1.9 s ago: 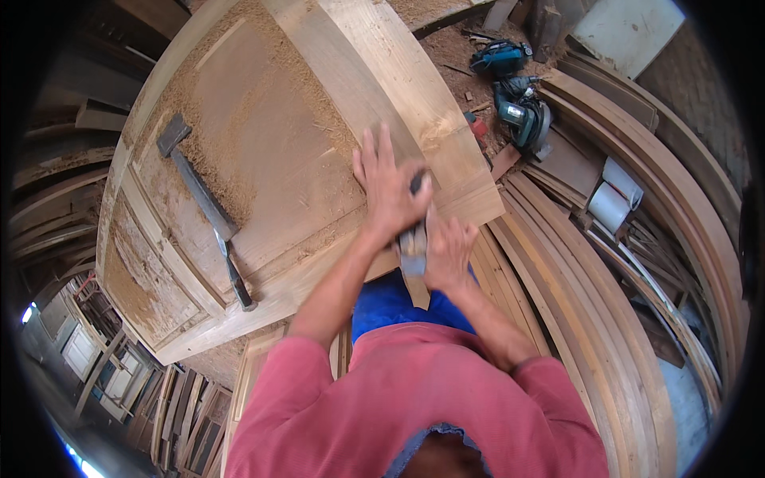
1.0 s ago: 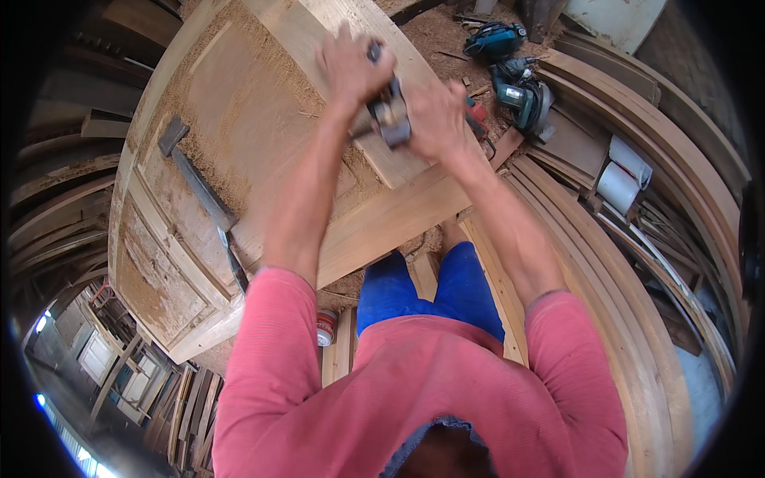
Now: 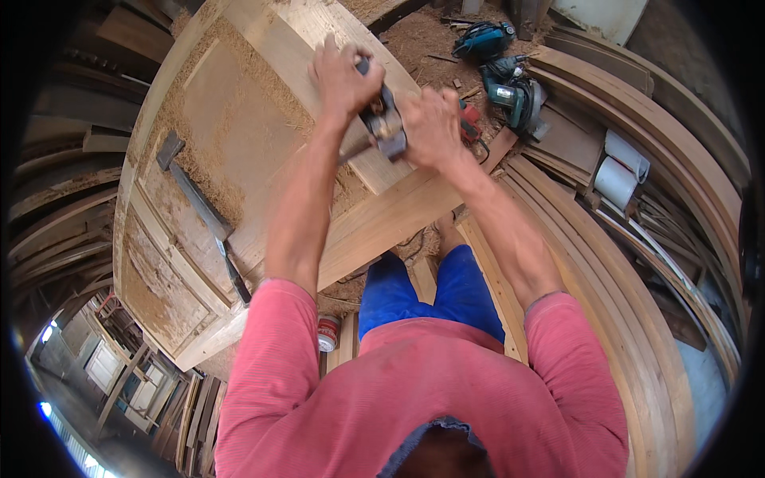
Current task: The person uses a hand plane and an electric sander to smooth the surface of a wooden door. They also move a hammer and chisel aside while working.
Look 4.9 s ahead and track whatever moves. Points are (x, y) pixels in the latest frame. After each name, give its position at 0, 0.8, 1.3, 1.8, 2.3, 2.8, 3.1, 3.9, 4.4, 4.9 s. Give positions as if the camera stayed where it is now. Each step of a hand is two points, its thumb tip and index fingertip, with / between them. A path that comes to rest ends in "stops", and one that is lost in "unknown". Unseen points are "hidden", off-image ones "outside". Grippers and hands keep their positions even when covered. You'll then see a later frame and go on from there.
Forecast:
dark hand plane: (381, 116) (373, 144) (384, 141) (487, 148) (469, 140) (451, 163) (551, 181) (525, 226) (482, 186) (399, 213)
left hand: (375, 65)/(367, 57) (373, 81)/(363, 71) (392, 81)/(386, 68) (386, 124)/(355, 75) (505, 117)/(515, 97) (488, 134)/(500, 118) (501, 91)/(502, 46) (304, 93)/(278, 71) (387, 174)/(347, 134) (393, 160)/(364, 123)
right hand: (387, 131)/(400, 109) (387, 152)/(393, 125) (387, 152)/(407, 110) (459, 172)/(513, 151) (469, 170)/(482, 153) (457, 188)/(468, 176) (537, 195)/(552, 186) (535, 225)/(520, 224) (496, 195)/(489, 186) (423, 232)/(401, 187)

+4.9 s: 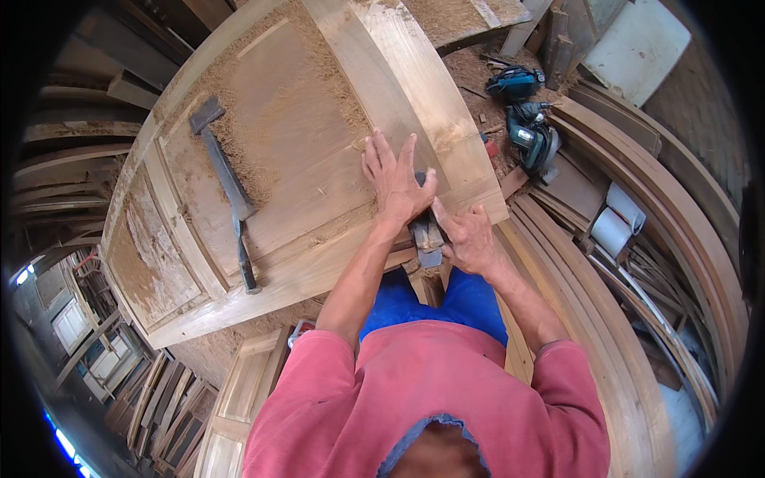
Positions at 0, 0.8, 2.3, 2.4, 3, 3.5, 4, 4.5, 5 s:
dark hand plane: (426, 225) (379, 100) (269, 250) stops
red electric planer: (490, 148) (490, 148) (490, 148) (490, 148) (490, 148) (490, 148) (493, 145) (488, 170) (532, 242)
black power cord with yellow tape: hidden hidden (483, 201) (483, 201) (483, 201) (483, 201) (481, 220) (478, 246) (475, 276)
left hand: (430, 175)/(410, 135) (374, 41)/(355, 13) (403, 95)/(378, 62) (390, 79)/(365, 49) (390, 53)/(365, 25) (384, 62)/(356, 32) (399, 54)/(365, 21) (394, 58)/(371, 31) (468, 120)/(454, 127)
right hand: (444, 247)/(435, 200) (401, 127)/(393, 84) (528, 213)/(525, 216) (523, 212)/(521, 215) (504, 201)/(504, 205) (493, 177)/(498, 175) (479, 168)/(482, 168) (486, 201)/(486, 201) (523, 246)/(522, 248)

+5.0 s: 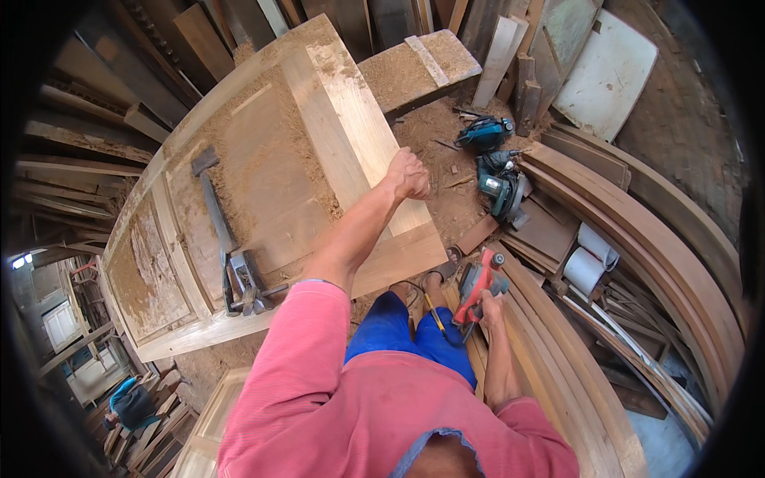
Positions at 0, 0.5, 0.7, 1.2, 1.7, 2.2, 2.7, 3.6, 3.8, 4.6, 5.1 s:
red electric planer: (480, 284) (501, 302) (505, 287) (510, 193) (462, 105) (397, 65) (389, 84) (376, 75) (377, 74) (412, 3) outside
black power cord with yellow tape: (436, 318) (445, 313) (447, 303) (469, 265) (456, 217) (500, 203) (465, 195) (459, 180) (454, 177) (396, 134) (410, 102)
left hand: (426, 173)/(413, 180) (437, 186)/(426, 191) (433, 195)/(423, 192) (444, 182)/(440, 161) (451, 168)/(439, 156) (491, 245)/(478, 246) (413, 318)/(408, 320) (382, 280)/(373, 285) (386, 284)/(376, 290) (321, 38)/(300, 31) (324, 40)/(315, 49)
right hand: (482, 290)/(481, 292) (505, 302)/(505, 303) (509, 283)/(510, 286) (531, 190)/(531, 189) (480, 95)/(473, 85) (395, 56)/(392, 53) (385, 84)/(386, 82) (388, 77)/(393, 75) (389, 79)/(392, 78) outside/(420, 2) outside

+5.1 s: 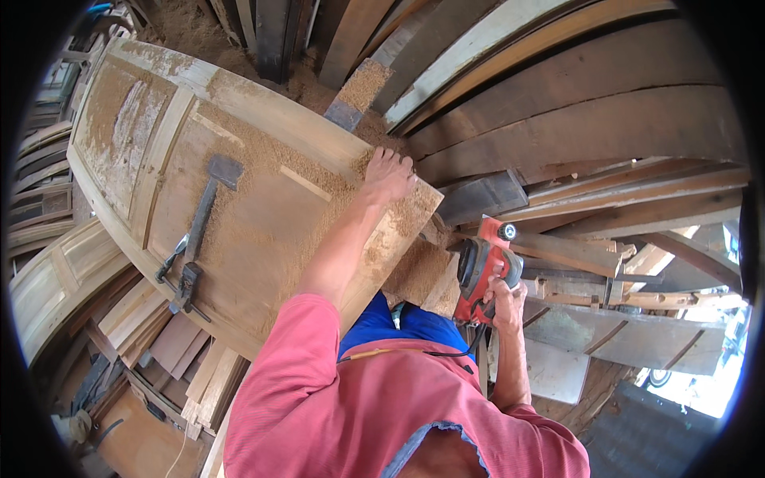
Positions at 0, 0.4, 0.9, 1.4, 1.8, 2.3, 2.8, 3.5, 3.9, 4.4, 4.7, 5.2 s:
red electric planer: (484, 269) (478, 193) (437, 207) (426, 215) (401, 197) (379, 184) (350, 173) (313, 157) (300, 146) (277, 134) (259, 126) (243, 116)
square-headed hammer: (207, 206) (207, 206) (207, 206) (207, 206) (207, 206) (207, 206) (207, 206) (207, 206) (207, 206) (207, 206) (205, 214) (190, 236)
black power cord with yellow tape: (368, 354) (423, 321) (433, 312) (430, 305) (415, 290) (401, 283) (384, 278) (355, 267) (343, 256) (317, 248) (299, 241) (283, 230)
left hand: (414, 178)/(402, 165) (427, 230)/(433, 203) (277, 209)/(251, 205) (283, 208)/(255, 205) (285, 208)/(256, 205) (287, 207)/(257, 206) (289, 209)/(259, 206) (269, 200)/(244, 196) (271, 199)/(246, 194) (272, 198)/(245, 194) (250, 169)/(223, 157) (221, 192)/(196, 186)
right hand: (494, 278)/(493, 271) (485, 216)/(489, 214) (455, 221)/(455, 223) (446, 238)/(444, 227) (417, 217)/(419, 208) (391, 198)/(395, 194) (360, 186)/(369, 180) (318, 158)/(335, 163) (299, 145)/(318, 149) (272, 130)/(292, 136) (253, 120)/(273, 127) (235, 110)/(257, 118)

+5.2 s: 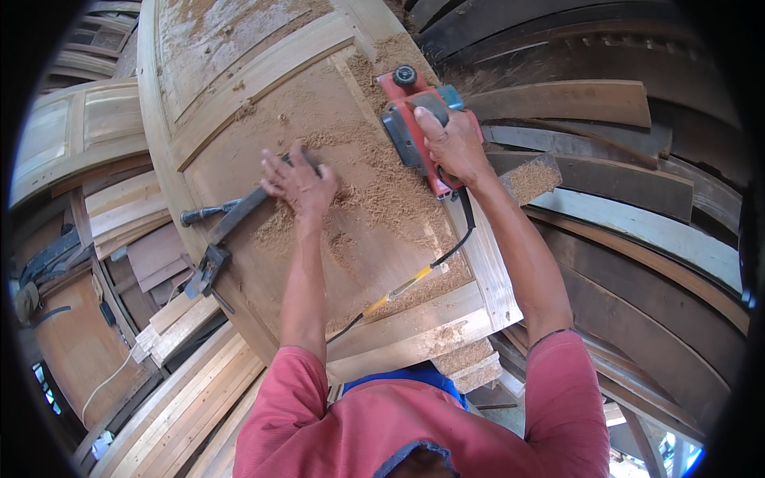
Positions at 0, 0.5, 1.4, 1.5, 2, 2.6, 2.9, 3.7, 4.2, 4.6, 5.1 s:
red electric planer: (420, 122) (404, 91) (370, 46) (367, 43) (401, 56) (525, 299) (526, 323) (531, 315) (541, 330) (527, 332) (524, 314)
black power cord with yellow tape: (398, 290) (376, 261) (360, 204) (362, 202) (371, 208) (441, 386) (446, 395) (459, 393) (473, 402) (480, 398) (484, 390)
left hand: (318, 169)/(293, 144) (345, 182)/(328, 156) (348, 184)/(330, 157) (348, 185)/(330, 158) (344, 184)/(327, 157) (334, 169)/(320, 146) (334, 164)/(321, 141) (458, 249)/(420, 207) (453, 268)/(431, 234) (422, 263)/(393, 242) (422, 263)/(395, 243)
right hand: (419, 111)/(432, 136) (401, 71)/(413, 98) (361, 11)/(376, 41) (359, 7)/(374, 36) (408, 21)/(404, 44) (540, 310)/(529, 311) (532, 331)/(525, 334) (543, 320)/(533, 320) (550, 346)/(539, 343) (528, 358)/(526, 342) (527, 336)/(522, 323)

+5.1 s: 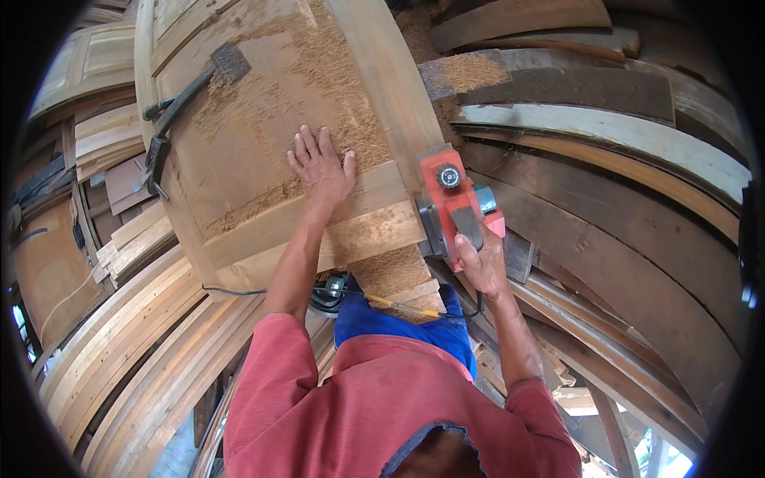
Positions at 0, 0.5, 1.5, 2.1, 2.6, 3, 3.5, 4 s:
red electric planer: (458, 209) (443, 170) (403, 87) (387, 54) (370, 19) outside outside outside
black power cord with yellow tape: (402, 306) (392, 285) (382, 246) (382, 258) (350, 171) (320, 121) (309, 86) (309, 53)
left hand: (349, 154)/(321, 129) (351, 155)/(324, 130) (361, 178)/(337, 147) (337, 305)/(339, 290) (216, 209)/(208, 188) (315, 43)/(290, 28) (316, 45)/(288, 33) (318, 46)/(291, 34)
right hand: (459, 235)/(458, 227) (443, 185)/(443, 191) (405, 74)/(415, 95) (386, 37)/(400, 61) outside/(382, 23) outside/(368, 0) outside outside

